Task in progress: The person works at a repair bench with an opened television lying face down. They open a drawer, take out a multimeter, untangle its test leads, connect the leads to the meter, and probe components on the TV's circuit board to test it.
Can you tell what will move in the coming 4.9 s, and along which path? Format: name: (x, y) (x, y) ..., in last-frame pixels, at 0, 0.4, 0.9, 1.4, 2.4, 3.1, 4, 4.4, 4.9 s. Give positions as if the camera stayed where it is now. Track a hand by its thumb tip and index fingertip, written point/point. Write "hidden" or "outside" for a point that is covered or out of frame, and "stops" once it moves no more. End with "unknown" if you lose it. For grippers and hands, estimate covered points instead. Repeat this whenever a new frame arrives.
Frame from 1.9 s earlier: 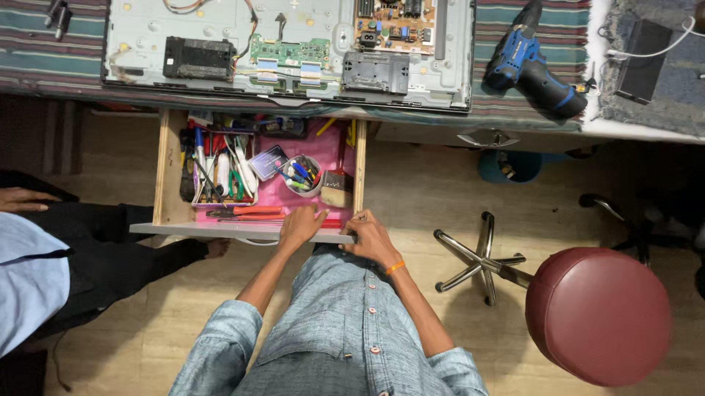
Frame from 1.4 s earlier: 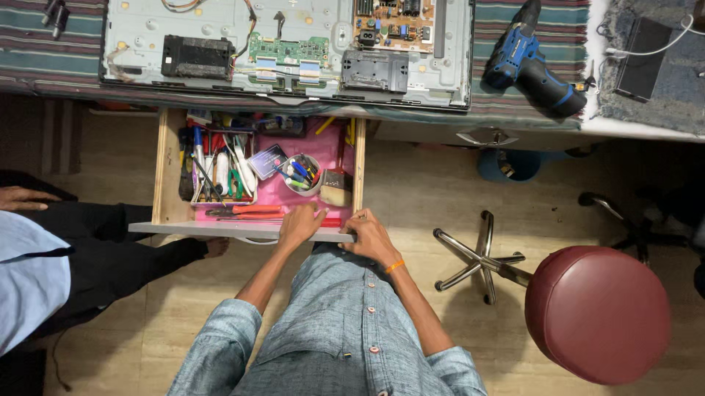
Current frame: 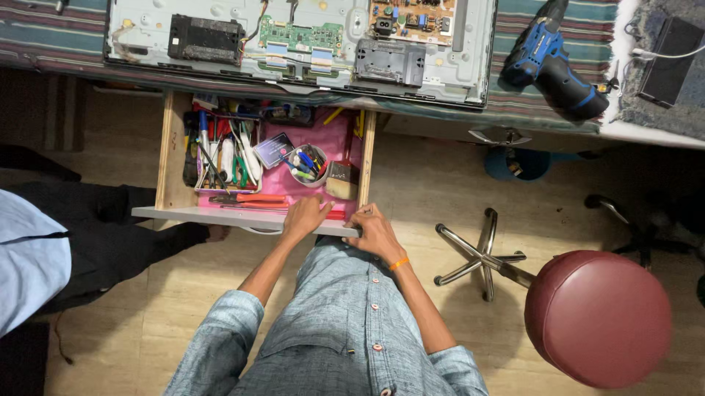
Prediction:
left hand: (332, 205)/(318, 205) (331, 205)/(319, 204) (330, 204)/(318, 203) (330, 204)/(317, 202) (322, 200)/(308, 203) (313, 194)/(302, 193) stops
right hand: (348, 242)/(350, 228) (349, 240)/(349, 226) (348, 239)/(348, 226) (345, 241)/(348, 227) (334, 239)/(338, 223) (325, 233)/(331, 219) stops

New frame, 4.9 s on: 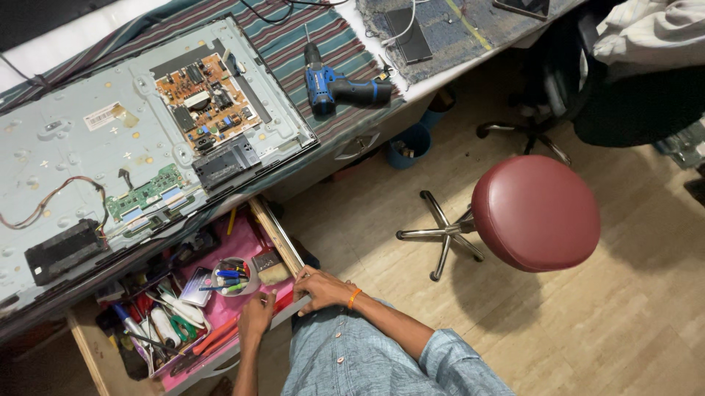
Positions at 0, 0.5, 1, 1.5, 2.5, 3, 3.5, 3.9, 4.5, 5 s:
wooden tool drawer with pink lining: (189, 301) (189, 301) (189, 301) (189, 301) (189, 301) (189, 301) (195, 310) (201, 317) (202, 320) (197, 318)
left hand: (275, 291)/(267, 299) (286, 287)/(277, 296) (288, 287)/(278, 294) (286, 287)/(277, 294) (286, 286)/(278, 296) (286, 285)/(277, 293) (293, 286)/(284, 293) (308, 298)/(299, 307) (315, 307)/(305, 314) (212, 311)/(220, 318)
right hand: (302, 317)/(298, 300) (317, 311)/(310, 295) (318, 310)/(311, 294) (316, 310)/(309, 294) (316, 309)/(311, 295) (317, 308)/(311, 293) (324, 310)/(318, 293) (339, 319)/(337, 303) (345, 333)/(341, 313) (349, 340)/(347, 318)

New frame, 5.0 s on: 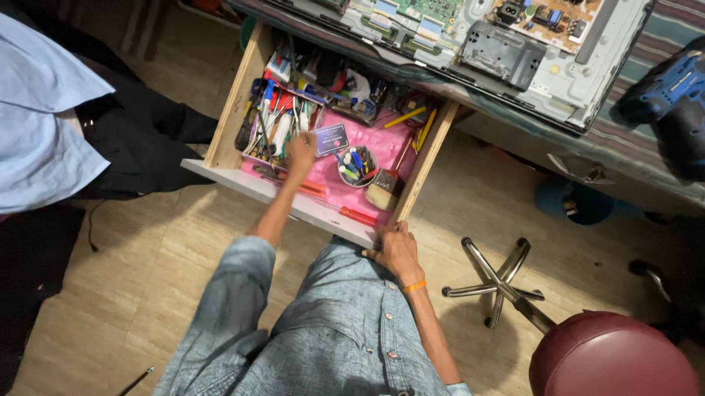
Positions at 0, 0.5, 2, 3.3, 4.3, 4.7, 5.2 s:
wooden tool drawer with pink lining: (328, 136) (325, 148) (327, 128) (362, 71) hidden hidden hidden
white meter with coiled black and red leads: hidden hidden (202, 105) (500, 270) (530, 221) (564, 207) (569, 166)
left hand: (315, 127)/(314, 137) (317, 59)/(316, 38) (166, 111)/(142, 100) (495, 272)/(513, 259) (510, 213)/(566, 188) (470, 68)/(499, 89) (475, 117)/(500, 104)
right hand: (365, 256)/(380, 243) (362, 265)/(378, 260) (359, 226)/(366, 205) (491, 268)/(532, 268) (545, 233)/(553, 232) (587, 212)/(601, 212) (594, 162)/(616, 168)

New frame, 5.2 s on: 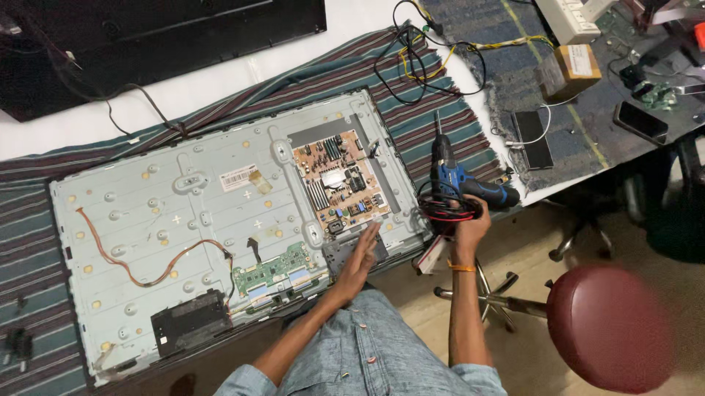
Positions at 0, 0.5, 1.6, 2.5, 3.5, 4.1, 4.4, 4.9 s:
white meter with coiled black and red leads: (443, 216) (444, 215) (444, 220) (426, 218) stops
left hand: (368, 256)/(372, 225) (346, 227)/(368, 216) (332, 230)/(366, 217) (320, 228)/(351, 216) (331, 229)/(352, 215) (348, 235)/(365, 242) stops
right hand: (452, 203)/(465, 197) (455, 194)/(468, 194) (454, 201)/(465, 204) (436, 198)/(448, 203) (432, 197)/(443, 202) (434, 199)/(445, 203) stops

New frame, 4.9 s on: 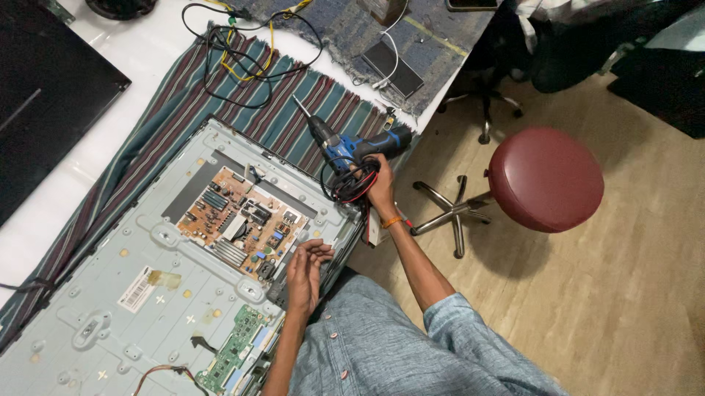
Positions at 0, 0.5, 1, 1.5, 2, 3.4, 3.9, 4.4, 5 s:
white meter with coiled black and red leads: (354, 186) (399, 209) (405, 226) (438, 218) (389, 204) (440, 209) (435, 188) (445, 212) (421, 197)
left hand: (300, 248)/(319, 242) (368, 244)/(346, 219) (397, 220)/(394, 210) (437, 229)/(435, 202) (385, 202)/(381, 185) (437, 206)/(439, 185) (421, 174)/(417, 155) (440, 216)/(444, 194) (413, 191)/(406, 175)
right hand: (353, 167)/(366, 160) (402, 193)/(412, 182) (415, 237)/(410, 201) (438, 218)/(431, 189) (419, 219)/(409, 185) (461, 202)/(457, 193) (474, 161)/(480, 155) (473, 206)/(455, 190) (440, 188)/(437, 176)

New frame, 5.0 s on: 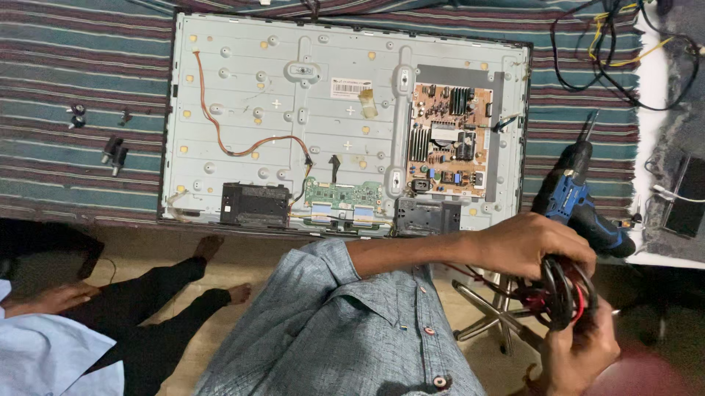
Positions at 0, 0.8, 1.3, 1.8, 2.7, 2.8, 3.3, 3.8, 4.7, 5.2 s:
white meter with coiled black and red leads: (553, 293) (634, 280) (567, 215) (553, 211) (543, 222) (537, 214) (546, 251) (529, 252) (533, 208) (546, 203)
left hand: (571, 287)/(587, 272) (683, 272)/(694, 264) (618, 201)/(631, 175) (562, 207)/(588, 195) (538, 210)/(569, 196) (538, 202)/(559, 188) (529, 259)/(568, 235) (537, 263)/(571, 249) (575, 203)/(585, 186) (583, 219)/(603, 196)
right hand: (566, 306)/(577, 298) (565, 293)/(557, 264) (502, 239)/(510, 232) (551, 263)/(572, 259) (560, 267)/(536, 257) (561, 268)/(534, 257) (570, 278)/(571, 267) (514, 251)/(521, 256) (489, 254)/(502, 245) (509, 247)/(530, 241)

